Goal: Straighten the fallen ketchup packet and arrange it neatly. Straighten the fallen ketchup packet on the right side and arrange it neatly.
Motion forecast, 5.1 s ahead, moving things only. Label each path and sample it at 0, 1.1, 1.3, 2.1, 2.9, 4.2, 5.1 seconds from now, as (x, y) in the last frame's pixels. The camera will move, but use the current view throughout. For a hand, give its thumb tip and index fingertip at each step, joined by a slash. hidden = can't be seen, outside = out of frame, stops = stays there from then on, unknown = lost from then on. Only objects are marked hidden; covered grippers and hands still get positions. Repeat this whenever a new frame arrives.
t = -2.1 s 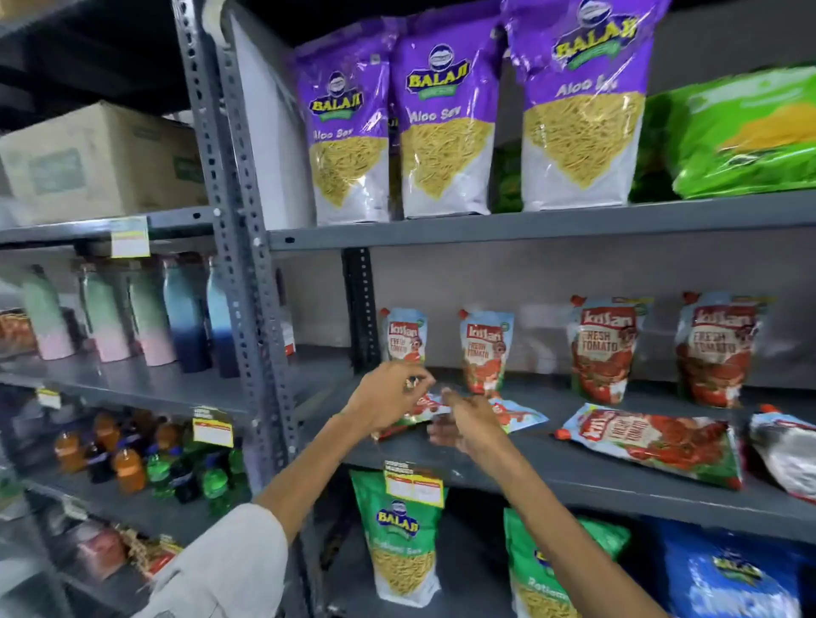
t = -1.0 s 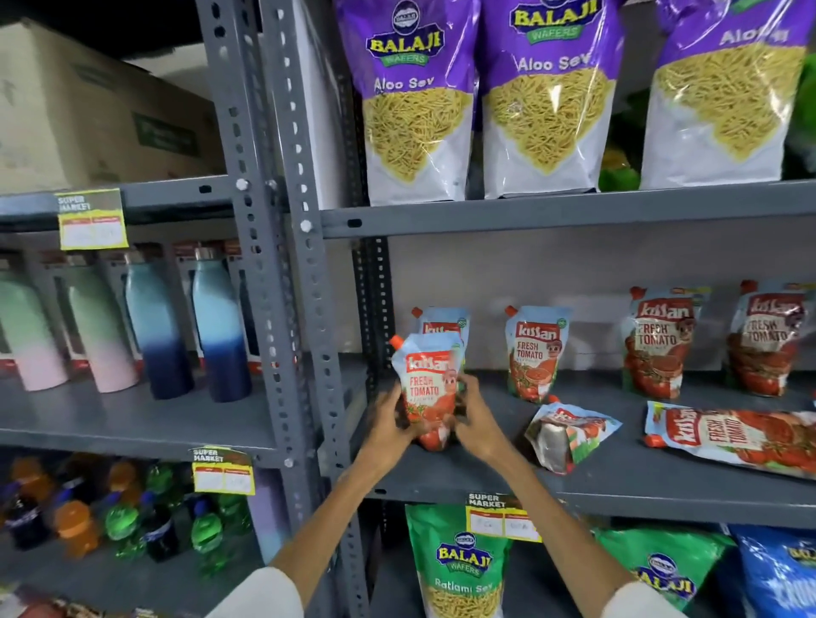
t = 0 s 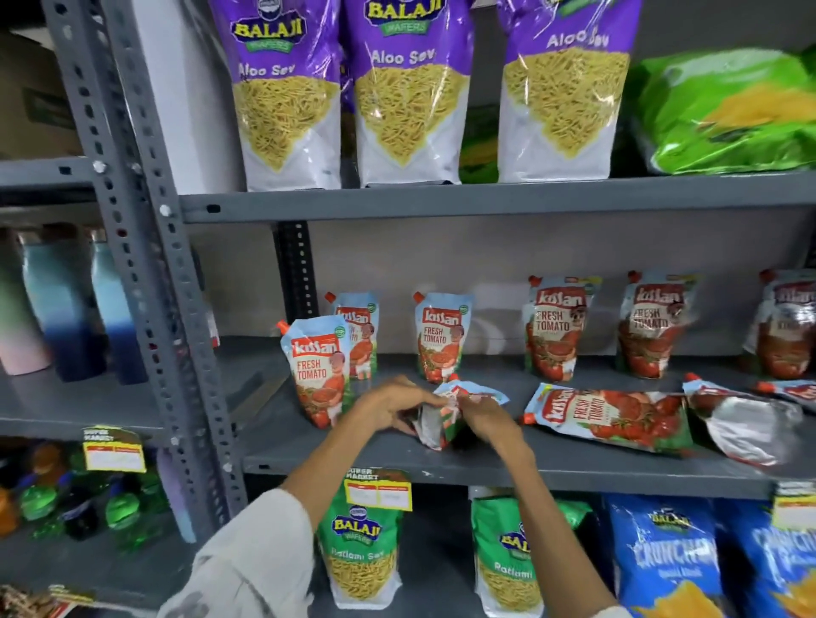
small Kissan ketchup pouch: (453, 412) (439, 372) stops
large Kissan ketchup pouch: (612, 417) (612, 417) (612, 417) (602, 348) (567, 365) stops
large Kissan ketchup pouch: (743, 422) (743, 422) (743, 422) (743, 422) (743, 422) (700, 348) (707, 370)
large Kissan ketchup pouch: (793, 392) (793, 392) (793, 392) (793, 392) (793, 392) (793, 392) outside
left hand: (450, 406)/(435, 408) (453, 408)/(413, 387) (528, 417)/(504, 415) (599, 371)/(586, 342) (547, 381)/(535, 358) (741, 393)/(687, 343) outside
right hand: (461, 394)/(469, 400) (486, 391)/(487, 379) (569, 368)/(566, 374) (624, 341)/(624, 336) (609, 381)/(608, 366) (738, 375)/(735, 334) outside

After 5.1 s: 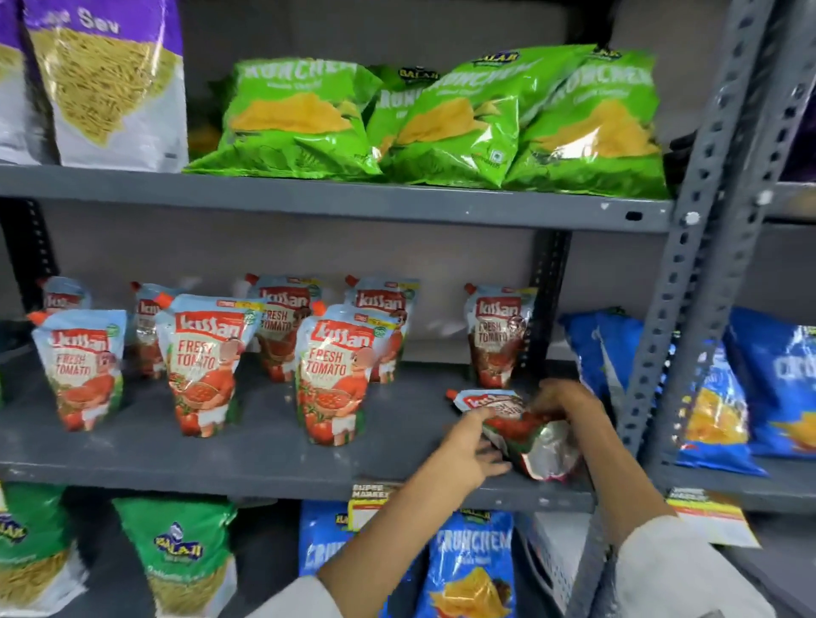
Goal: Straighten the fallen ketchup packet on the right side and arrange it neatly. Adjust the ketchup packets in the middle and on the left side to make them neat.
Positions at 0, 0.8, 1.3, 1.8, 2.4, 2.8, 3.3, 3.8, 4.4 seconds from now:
large Kissan ketchup pouch: (337, 373) (337, 373) (337, 373) (337, 373) (338, 359) (340, 373) (389, 370) stops
large Kissan ketchup pouch: (520, 431) (453, 358) (464, 373) (521, 372) (527, 375) stops
left hand: (501, 414)/(498, 427) (448, 403)/(420, 349) (460, 436)/(444, 385) (517, 437)/(500, 391) (370, 399)/(358, 382) (323, 402)/(308, 362) (377, 399)/(361, 361) (344, 404)/(333, 372) (184, 402)/(181, 376)
right hand: (528, 416)/(542, 406) (482, 358)/(483, 345) (474, 405)/(488, 383) (535, 405)/(546, 388) (392, 410)/(403, 389) (338, 399)/(367, 353) (388, 395)/(417, 346) (402, 394)/(417, 385) (189, 410)/(224, 370)

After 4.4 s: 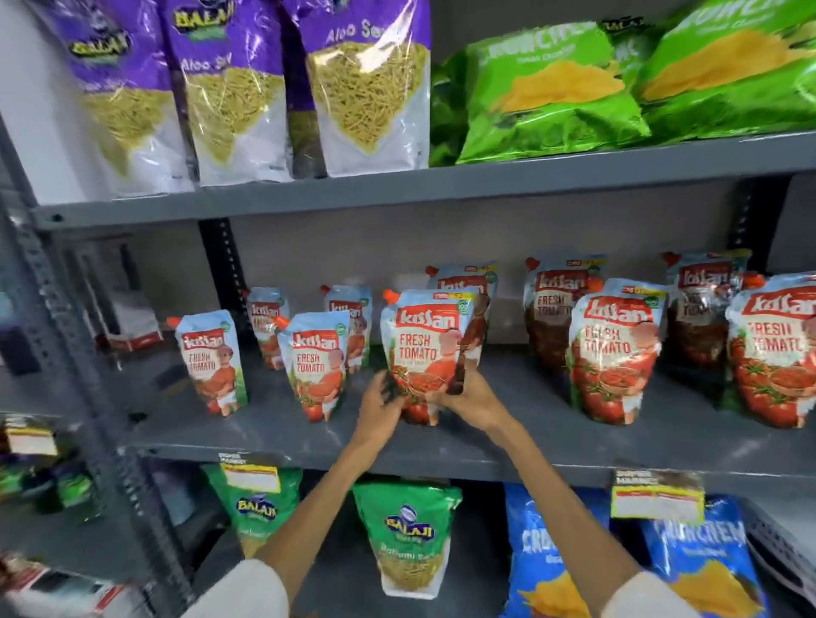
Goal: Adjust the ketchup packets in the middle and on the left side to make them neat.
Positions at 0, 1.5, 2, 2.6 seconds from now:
small Kissan ketchup pouch: (315, 364) (319, 364) (330, 364) (332, 364)
large Kissan ketchup pouch: (425, 354) (480, 353) stops
left hand: (411, 394)/(397, 370) (312, 404)/(303, 381) (306, 401)/(301, 377) (209, 401)/(196, 369)
right hand: (428, 401)/(442, 361) (310, 405)/(335, 377) (320, 397)/(366, 367) (223, 396)/(237, 371)

